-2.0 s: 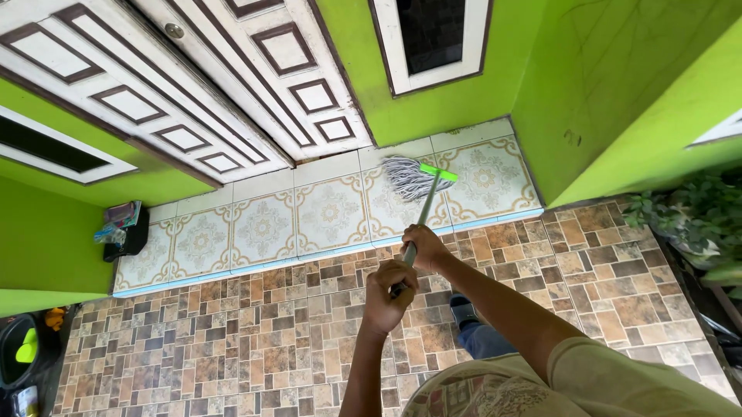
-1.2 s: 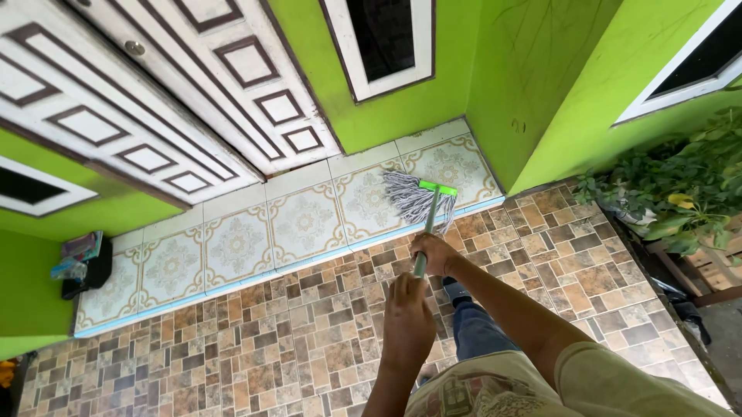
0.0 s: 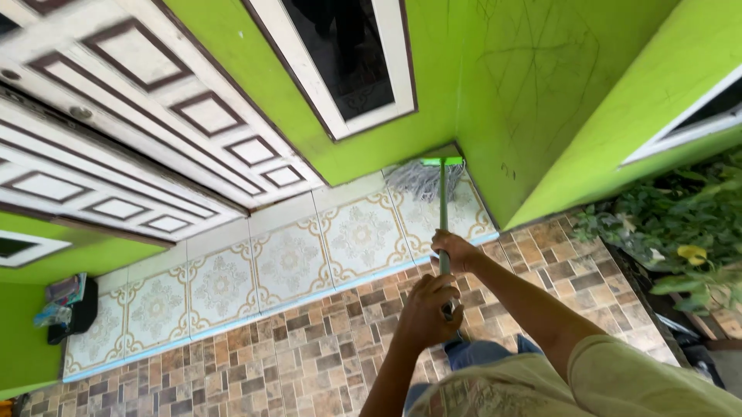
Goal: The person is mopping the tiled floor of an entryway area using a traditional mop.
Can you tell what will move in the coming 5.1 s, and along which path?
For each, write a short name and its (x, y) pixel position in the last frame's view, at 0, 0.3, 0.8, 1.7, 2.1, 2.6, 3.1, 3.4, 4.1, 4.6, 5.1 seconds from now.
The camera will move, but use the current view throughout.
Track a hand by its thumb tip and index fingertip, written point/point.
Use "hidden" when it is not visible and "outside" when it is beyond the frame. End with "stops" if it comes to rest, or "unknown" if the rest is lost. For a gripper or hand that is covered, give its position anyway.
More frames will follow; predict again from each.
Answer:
string mop with green head clamp and grey handle: (443, 181) (459, 236) (470, 367) (458, 212) (457, 169) (496, 208) (536, 309) (530, 292) (477, 161) (510, 238) (596, 390)
left hand: (457, 308)/(454, 299) (454, 354)/(455, 356) outside (493, 327)/(494, 327) (459, 243)/(462, 245) (519, 336)/(516, 334) outside outside (501, 249)/(501, 246) (581, 401)/(573, 400) outside
right hand: (433, 260)/(442, 255) (432, 292)/(438, 289) (452, 410)/(464, 408) (450, 275)/(451, 274) (436, 231)/(436, 229) (466, 281)/(476, 282) (507, 374)/(519, 373) (503, 357)/(510, 358) (460, 229)/(463, 227) (499, 328)/(511, 327) outside

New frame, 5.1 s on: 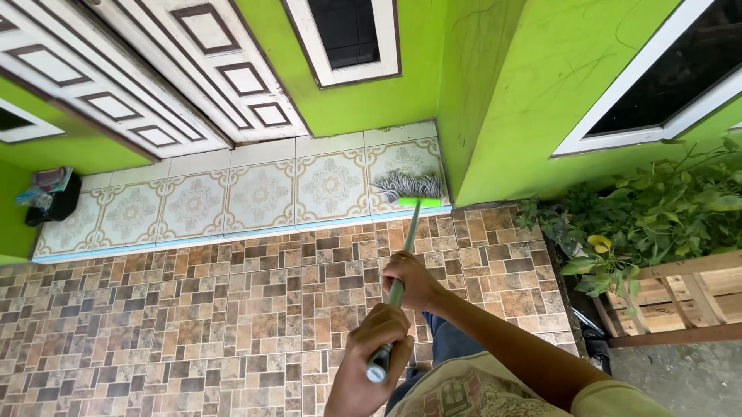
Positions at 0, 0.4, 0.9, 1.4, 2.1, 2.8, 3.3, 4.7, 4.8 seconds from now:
string mop with green head clamp and grey handle: (416, 212) (416, 192) (405, 102) (399, 77) (426, 182) (410, 196) (374, 97) (294, 224) (291, 223)
left hand: (412, 337)/(400, 345) (422, 301)/(417, 309) (411, 196)/(404, 197) (399, 142)/(393, 142) (433, 295)/(422, 298) (454, 306)/(447, 309) (401, 154)/(396, 154) (299, 305)/(287, 311) (293, 299)/(283, 306)
right hand: (389, 287)/(397, 288) (401, 265)/(406, 268) (397, 184)/(401, 185) (393, 152)/(398, 151) (410, 256)/(418, 257) (418, 272)/(429, 270) (381, 166)/(386, 163) (306, 275)/(312, 272) (303, 279)/(308, 274)

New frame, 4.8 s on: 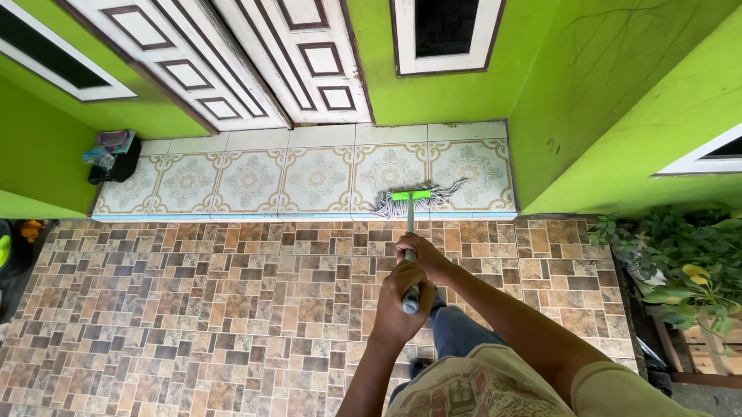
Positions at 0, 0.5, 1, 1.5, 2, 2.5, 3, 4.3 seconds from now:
string mop with green head clamp and grey handle: (410, 206) (396, 139) (397, 88) (399, 102) (407, 172) (401, 205) (388, 137) (374, 147)
left hand: (427, 285)/(418, 291) (406, 211)/(398, 211) (400, 148)/(392, 148) (410, 163)/(402, 165) (430, 255)/(422, 257) (430, 301)/(423, 306) (408, 199)/(403, 200) (385, 204)/(381, 206)
right hand: (399, 265)/(406, 261) (388, 201)/(391, 195) (386, 153)/(394, 153) (391, 166)/(399, 165) (404, 228)/(406, 223) (401, 267)/(407, 267) (389, 195)/(395, 192) (383, 201)/(385, 199)

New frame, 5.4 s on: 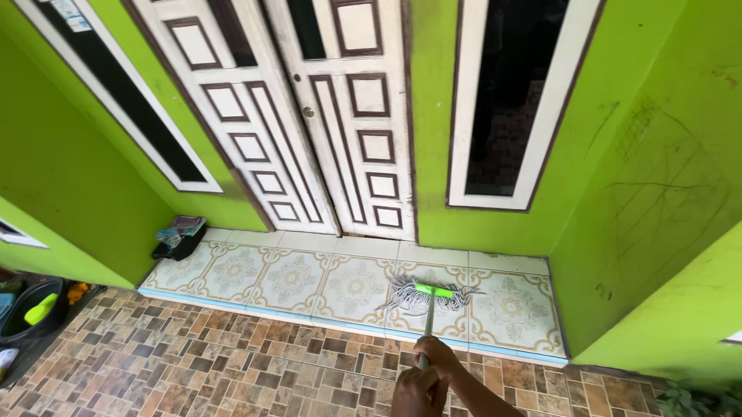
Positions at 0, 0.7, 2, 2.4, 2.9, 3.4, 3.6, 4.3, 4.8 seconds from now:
string mop with green head clamp and grey handle: (431, 302) (584, 297) (392, 351) (445, 363) (550, 345) (534, 284) (494, 242) (476, 231) (541, 239)
left hand: (446, 379)/(430, 392) (568, 349)/(546, 361) outside outside outside (493, 296)/(474, 311) (476, 274)/(467, 287) (492, 248)/(482, 264) (545, 274)/(531, 282)
right hand: (418, 363)/(424, 361) (519, 338)/(520, 332) outside (400, 415)/(408, 416) (484, 389)/(486, 386) (470, 313)/(475, 311) (449, 288)/(454, 290) (454, 273)/(458, 277) (511, 294)/(511, 282)

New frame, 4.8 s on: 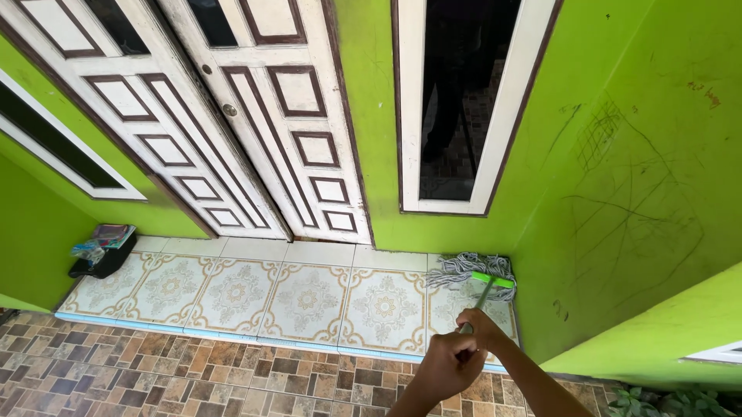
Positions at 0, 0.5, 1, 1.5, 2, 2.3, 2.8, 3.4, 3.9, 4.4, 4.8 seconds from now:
string mop with green head clamp and grey handle: (488, 287) (459, 297) (318, 282) (225, 272) (278, 290) (299, 332) (263, 415) (223, 405) (227, 295) (216, 302) (145, 380)
left hand: (482, 352)/(465, 362) (427, 368)/(409, 379) (299, 353)/(279, 372) (209, 348)/(186, 367) (224, 392)/(202, 401) outside outside outside (181, 390)/(164, 407) (153, 410)/outside outside
right hand: (459, 340)/(460, 325) (419, 335)/(425, 334) (310, 336)/(319, 334) (239, 333)/(246, 329) (272, 349)/(280, 349) (289, 398)/(299, 399) outside outside (232, 359)/(237, 358) (220, 364)/(222, 363) outside

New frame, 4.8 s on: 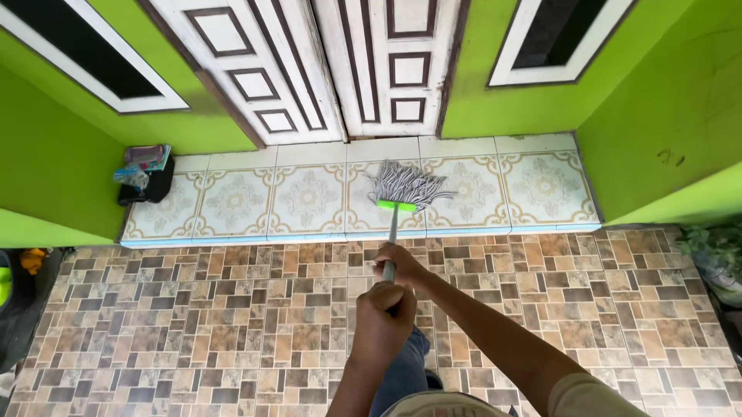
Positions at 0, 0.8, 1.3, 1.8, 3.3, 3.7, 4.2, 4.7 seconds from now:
string mop with green head clamp and grey handle: (395, 213) (359, 232) (336, 161) (350, 118) (278, 239) (277, 184) (280, 129) (275, 141)
left hand: (409, 290)/(393, 311) (359, 302)/(344, 323) (337, 221)/(324, 234) (347, 168)/(336, 180) (256, 305)/(237, 330) (254, 242)/(238, 262) (267, 180)/(259, 191) (250, 193)/(237, 202)
right hand: (376, 269)/(383, 267) (359, 283)/(356, 283) (337, 222)/(340, 219) (341, 187)/(348, 181) (289, 293)/(290, 286) (283, 243)/(289, 239) (290, 192)/(294, 189) (281, 202)/(288, 198)

